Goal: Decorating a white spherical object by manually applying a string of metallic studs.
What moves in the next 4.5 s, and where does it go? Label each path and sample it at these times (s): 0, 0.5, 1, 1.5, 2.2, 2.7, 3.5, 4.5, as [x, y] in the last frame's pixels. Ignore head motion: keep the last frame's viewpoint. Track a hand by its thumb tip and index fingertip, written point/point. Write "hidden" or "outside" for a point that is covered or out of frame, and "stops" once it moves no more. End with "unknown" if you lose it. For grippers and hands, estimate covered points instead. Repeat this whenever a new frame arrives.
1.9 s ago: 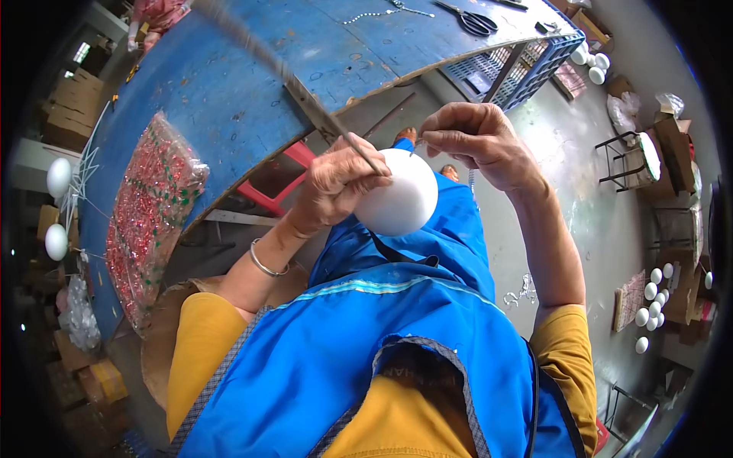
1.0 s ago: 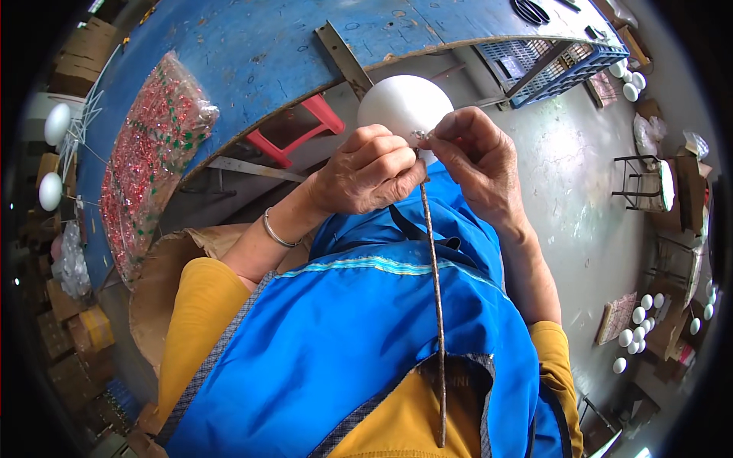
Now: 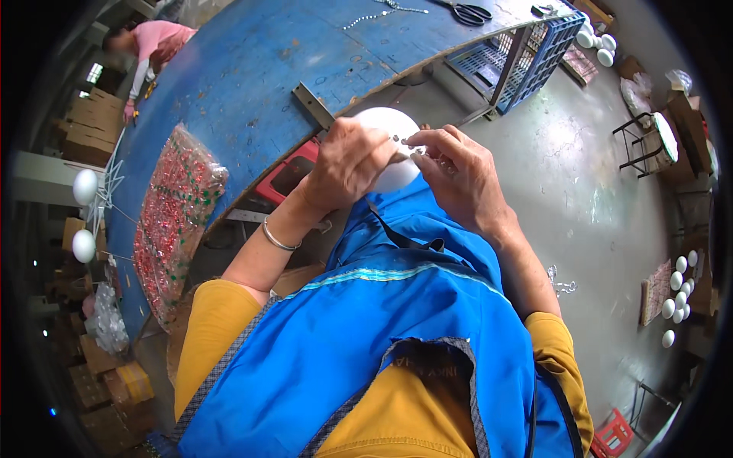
white foam ball on a metal rod: [384, 148] [426, 170] [423, 147] [418, 131] [396, 96] [390, 94] [384, 86] [425, 81]
long string of metallic studs: [412, 149] [451, 154] [454, 150] [433, 121] [414, 99] [404, 98] [394, 146] [446, 145]
left hand: [394, 159]/[393, 150] [433, 145]/[435, 135] [435, 132]/[434, 122] [421, 108]/[416, 103] [396, 88]/[395, 88] [396, 94]/[392, 83] [377, 95]/[372, 93] [455, 128]/[446, 102]
right hand: [421, 163]/[418, 145] [462, 160]/[453, 147] [464, 155]/[460, 138] [444, 136]/[441, 126] [423, 109]/[422, 112] [406, 100]/[406, 114] [388, 109]/[378, 125] [478, 128]/[435, 133]

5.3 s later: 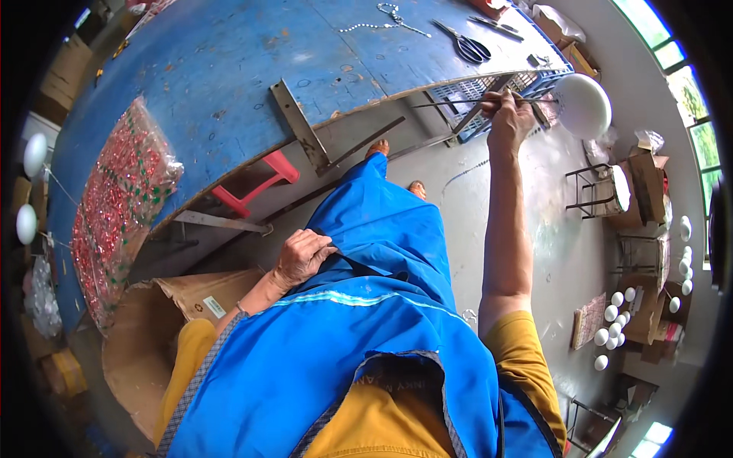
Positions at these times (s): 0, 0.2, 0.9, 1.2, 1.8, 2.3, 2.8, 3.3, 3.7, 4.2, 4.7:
white foam ball on a metal rod: [581, 106] [567, 99] [552, 81] [521, 59] [481, 77] stops
long string of metallic studs: [467, 172] [460, 162] [469, 170] [459, 159] [452, 121] [445, 107] [469, 126] [473, 121] [475, 116] [475, 111] [466, 103]
left hand: [335, 249]/[329, 243] [337, 245]/[332, 241] [341, 239]/[337, 236] [359, 201]/[358, 191] [447, 93]/[437, 82] [461, 100]/[452, 83] [461, 87]/[453, 82] [462, 89]/[452, 91] [462, 87]/[450, 94] [459, 85]/[448, 98] [456, 87]/[447, 88]
right hand: [506, 89]/[500, 90] [494, 91]/[488, 93] [485, 84]/[478, 87] [445, 86]/[441, 92] [436, 122]/[448, 116] [433, 116]/[442, 110] [468, 137]/[459, 140] [475, 131]/[471, 136] [481, 130]/[481, 137] [479, 117]/[480, 127] [474, 111]/[473, 121]

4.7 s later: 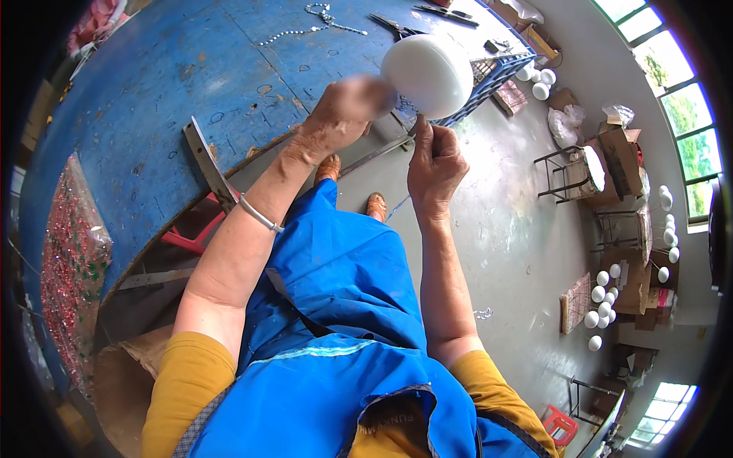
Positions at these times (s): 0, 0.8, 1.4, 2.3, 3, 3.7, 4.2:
long string of metallic studs: [410, 112] [406, 110] [415, 127] [424, 125] [410, 124] [405, 117] [420, 125]
left hand: [394, 94]/[386, 97] [397, 90]/[380, 97] [399, 88]/[379, 105] [390, 74]/[383, 83] [398, 80]/[379, 90] [405, 83]/[384, 87] [391, 76]/[377, 92]
right hand: [422, 122]/[422, 134] [410, 120]/[408, 140] [429, 150]/[429, 167] [441, 146]/[437, 163] [422, 146]/[417, 156] [419, 132]/[417, 146] [437, 146]/[433, 160]

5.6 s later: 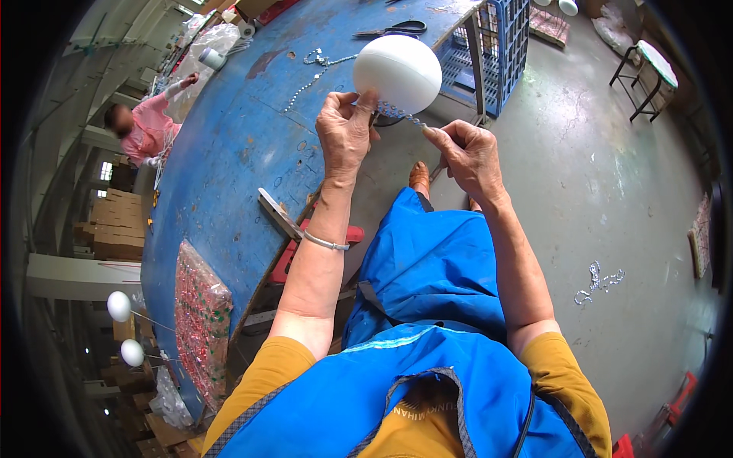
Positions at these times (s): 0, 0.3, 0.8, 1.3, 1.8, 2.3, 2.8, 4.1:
long string of metallic studs: [410, 117] [416, 121] [427, 114] [434, 112] [438, 108] [448, 114] [446, 127] [440, 107]
left hand: [373, 90]/[364, 98] [369, 89]/[357, 97] [368, 83]/[367, 97] [377, 89]/[385, 108] [363, 86]/[370, 98] [375, 90]/[377, 102] [365, 86]/[370, 101] [361, 85]/[360, 99]
right hand: [427, 132]/[435, 142] [441, 145]/[447, 155] [454, 142]/[457, 134] [453, 132]/[454, 124] [466, 138]/[470, 131] [476, 140]/[473, 151] [481, 147]/[483, 160] [485, 121]/[489, 136]

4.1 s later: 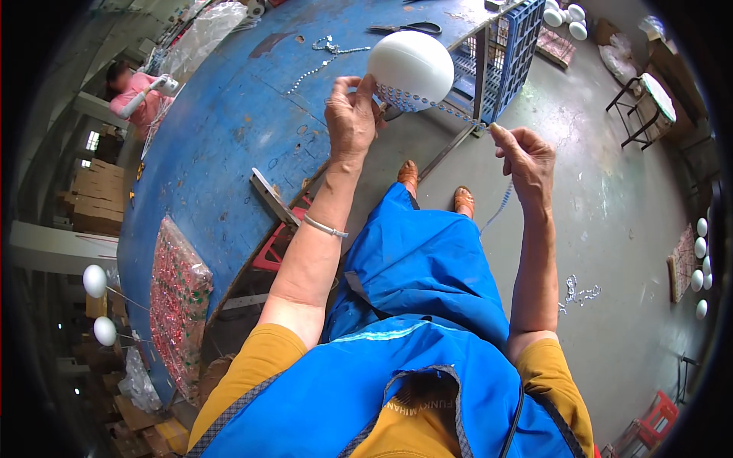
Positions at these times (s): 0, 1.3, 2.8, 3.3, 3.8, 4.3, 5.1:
long string of metallic studs: [449, 110] [426, 113] [443, 122] [434, 115] [437, 118] [422, 110] [440, 102]
left hand: [376, 77]/[371, 92] [391, 86]/[380, 96] [390, 83]/[386, 102] [381, 76]/[373, 93] [392, 87]/[382, 96] [389, 81]/[379, 93] [379, 73]/[373, 87]
right hand: [490, 128]/[491, 143] [448, 123]/[449, 142] [471, 141]/[470, 152] [461, 133]/[461, 144] [464, 138]/[466, 147] [444, 122]/[447, 133] [478, 119]/[481, 132]

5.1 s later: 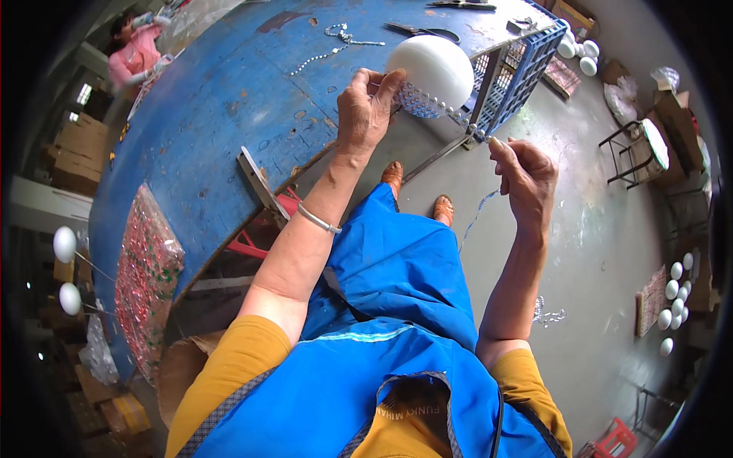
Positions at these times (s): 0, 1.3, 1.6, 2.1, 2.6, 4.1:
left hand: [400, 71]/[387, 84] [404, 70]/[390, 95] [400, 68]/[391, 79] [424, 86]/[396, 90] [410, 73]/[390, 77] [420, 82]/[395, 75]
right hand: [489, 138]/[487, 152] [479, 138]/[479, 153] [472, 144]/[472, 161] [466, 143]/[465, 161] [476, 142]/[473, 156] [485, 157]/[480, 174]

